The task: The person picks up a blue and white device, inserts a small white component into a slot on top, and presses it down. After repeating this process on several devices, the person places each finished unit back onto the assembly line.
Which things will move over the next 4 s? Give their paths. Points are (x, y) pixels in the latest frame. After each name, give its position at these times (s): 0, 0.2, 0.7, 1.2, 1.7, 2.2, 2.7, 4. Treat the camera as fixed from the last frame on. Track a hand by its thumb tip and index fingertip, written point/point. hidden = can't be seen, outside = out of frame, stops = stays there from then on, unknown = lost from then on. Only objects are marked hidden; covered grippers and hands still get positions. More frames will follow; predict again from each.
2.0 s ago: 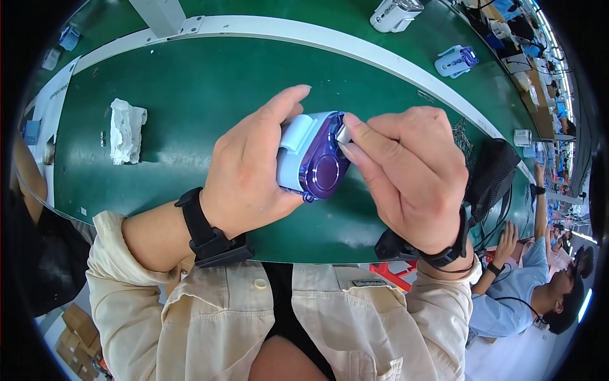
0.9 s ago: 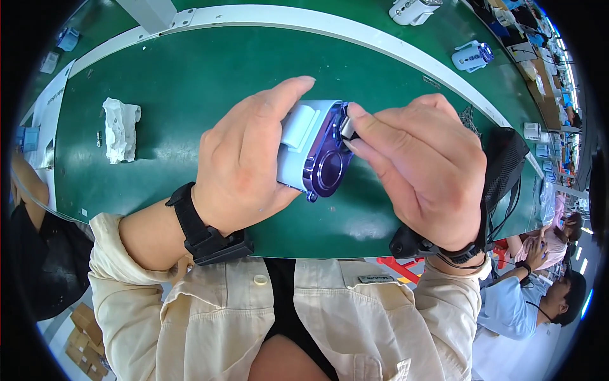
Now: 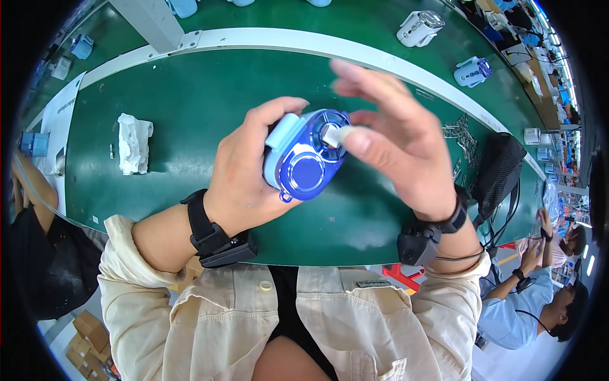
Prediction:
light blue device with purple top: (304, 154) (306, 154) (308, 152) (364, 24) (348, 54) (308, 151) (308, 139) (304, 128)
left hand: (318, 165)/(298, 91) (322, 175)/(304, 108) (319, 173)/(298, 107) (321, 165)/(279, 77) (321, 159)/(274, 67) (324, 172)/(297, 68) (322, 167)/(305, 76) (319, 161)/(296, 78)
right hand: (340, 140)/(331, 82) (331, 132)/(286, 105) (340, 122)/(292, 103) (379, 8)/(361, 3) (377, 13)/(334, 17) (350, 109)/(294, 86) (337, 162)/(329, 79) (343, 138)/(345, 80)

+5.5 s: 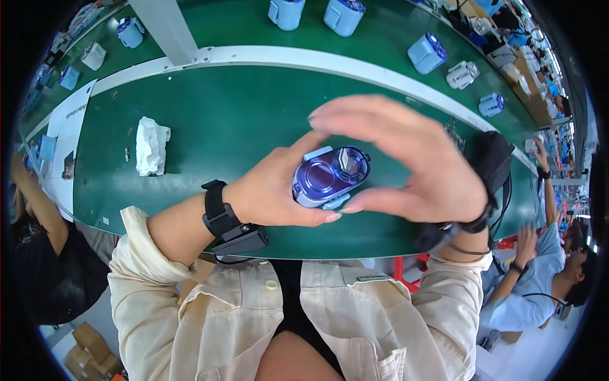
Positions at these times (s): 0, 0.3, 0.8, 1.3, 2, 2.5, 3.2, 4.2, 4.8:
light blue device with purple top: (329, 177) (333, 191) (320, 167) (317, 164) (328, 178) (324, 180) (316, 166) (320, 171) (332, 183)
left hand: (331, 220)/(341, 132) (330, 229)/(349, 149) (327, 183)/(314, 125) (318, 167)/(309, 120) (328, 183)/(317, 136) (332, 189)/(311, 138) (324, 179)/(307, 126) (322, 181)/(314, 128) (336, 214)/(342, 149)
right hand: (353, 190)/(325, 122) (367, 180)/(355, 164) (351, 158)/(355, 154) (353, 153)/(356, 142) (347, 163)/(304, 135) (362, 149)/(303, 131) (351, 163)/(356, 141) (357, 168)/(360, 150) (374, 169)/(362, 131)

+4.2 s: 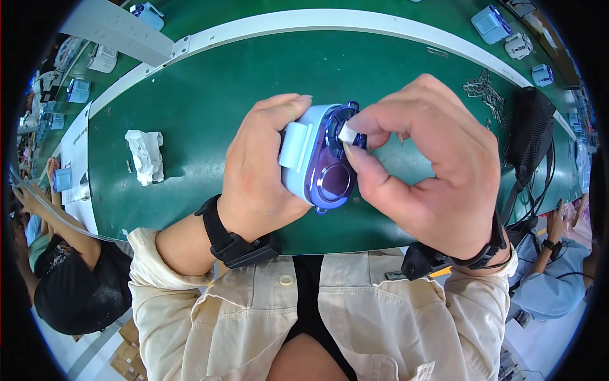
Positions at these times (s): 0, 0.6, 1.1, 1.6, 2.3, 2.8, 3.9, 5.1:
light blue device with purple top: (322, 156) (332, 177) (331, 205) (321, 179) (324, 203) (329, 215) (325, 196) (325, 193)
left hand: (334, 162)/(305, 101) (351, 205)/(349, 122) (341, 222)/(366, 152) (342, 214)/(357, 133) (355, 225)/(350, 155) (352, 238)/(355, 182) (354, 223)/(345, 166) (351, 227)/(345, 160)
right hand: (369, 149)/(366, 126) (390, 151)/(367, 98) (362, 212)/(312, 149) (365, 169)/(321, 109) (330, 239)/(311, 114) (343, 224)/(311, 131) (348, 190)/(315, 116) (347, 188)/(311, 119)

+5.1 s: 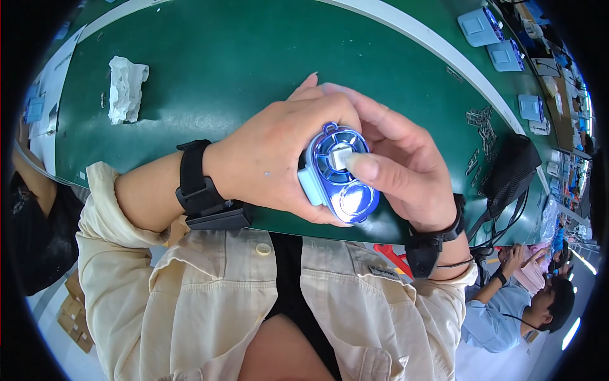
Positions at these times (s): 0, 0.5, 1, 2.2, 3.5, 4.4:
light blue device with purple top: (339, 173) (342, 183) (358, 183) (470, 6) stops
light blue device with purple top: (505, 55) (505, 55) (505, 55) hidden (398, 66) (360, 178)
light blue device with purple top: (481, 27) (481, 27) (481, 27) (493, 50) (226, 55) (226, 55)
left hand: (333, 213)/(350, 145) (332, 209)/(356, 146) (337, 209)/(363, 144) (323, 174)/(313, 46) (346, 176)/(338, 110) (338, 203)/(373, 116)
right hand: (355, 173)/(327, 92) (350, 172)/(325, 96) (344, 185)/(332, 94) (493, 50)/(505, 57) (384, 106)/(374, 64) (392, 213)/(408, 179)

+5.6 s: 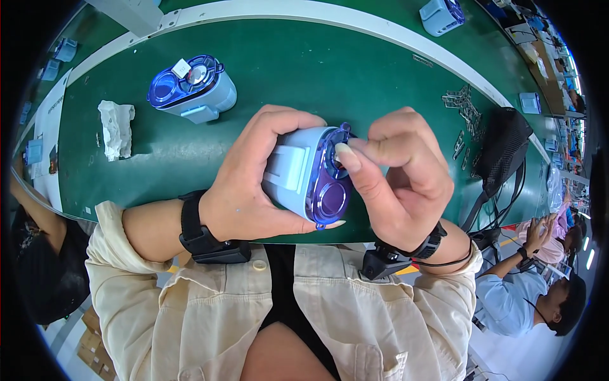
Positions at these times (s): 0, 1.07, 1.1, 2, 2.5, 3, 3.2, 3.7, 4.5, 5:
light blue device with purple top: (309, 176) (309, 173) (309, 175) (320, 185) (320, 195) (318, 164) (410, 51) outside (469, 26) (469, 26)
light blue device with purple top: outside outside outside outside outside outside outside outside (274, 202) (316, 190)
left hand: (323, 219)/(319, 126) (314, 229)/(326, 123) (314, 230)/(326, 123) (316, 218)/(317, 129) (312, 228)/(322, 129) (319, 201)/(308, 99) (324, 193)/(305, 85) (342, 180)/(344, 87) (326, 211)/(343, 103) (321, 224)/(338, 150)
right hand: (343, 156)/(359, 151) (353, 182)/(353, 152) (354, 182)/(352, 148) (343, 170)/(291, 108) (329, 196)/(281, 137) (292, 206)/(326, 86) (391, 79)/(414, 20) (442, 3)/outside (337, 203)/(303, 107) (365, 192)/(353, 177)

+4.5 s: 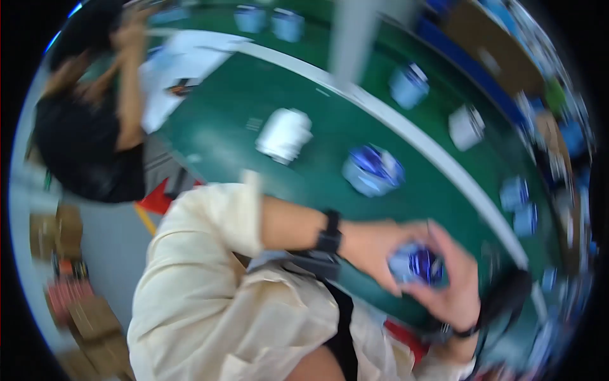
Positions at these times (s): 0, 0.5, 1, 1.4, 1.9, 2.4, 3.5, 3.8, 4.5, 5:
light blue device with purple top: (416, 265) (418, 274) (420, 250) (420, 249) (416, 250) (415, 248) (431, 247) (427, 251) (430, 259) (425, 261)
left hand: (392, 292)/(437, 234) (386, 298)/(422, 259) (397, 269)/(421, 222) (400, 262)/(423, 220) (395, 253)/(419, 220) (392, 261)/(415, 219) (388, 273)/(417, 222) (385, 280)/(424, 224) (394, 284)/(434, 237) (392, 282)/(432, 244)
right hand: (408, 288)/(430, 228) (432, 285)/(436, 273) (435, 254)/(439, 250) (433, 257)/(442, 247) (428, 260)/(440, 251) (429, 257)/(439, 247) (436, 249)/(439, 239) (426, 248)/(417, 225) (418, 258)/(423, 229) (413, 263)/(425, 234)

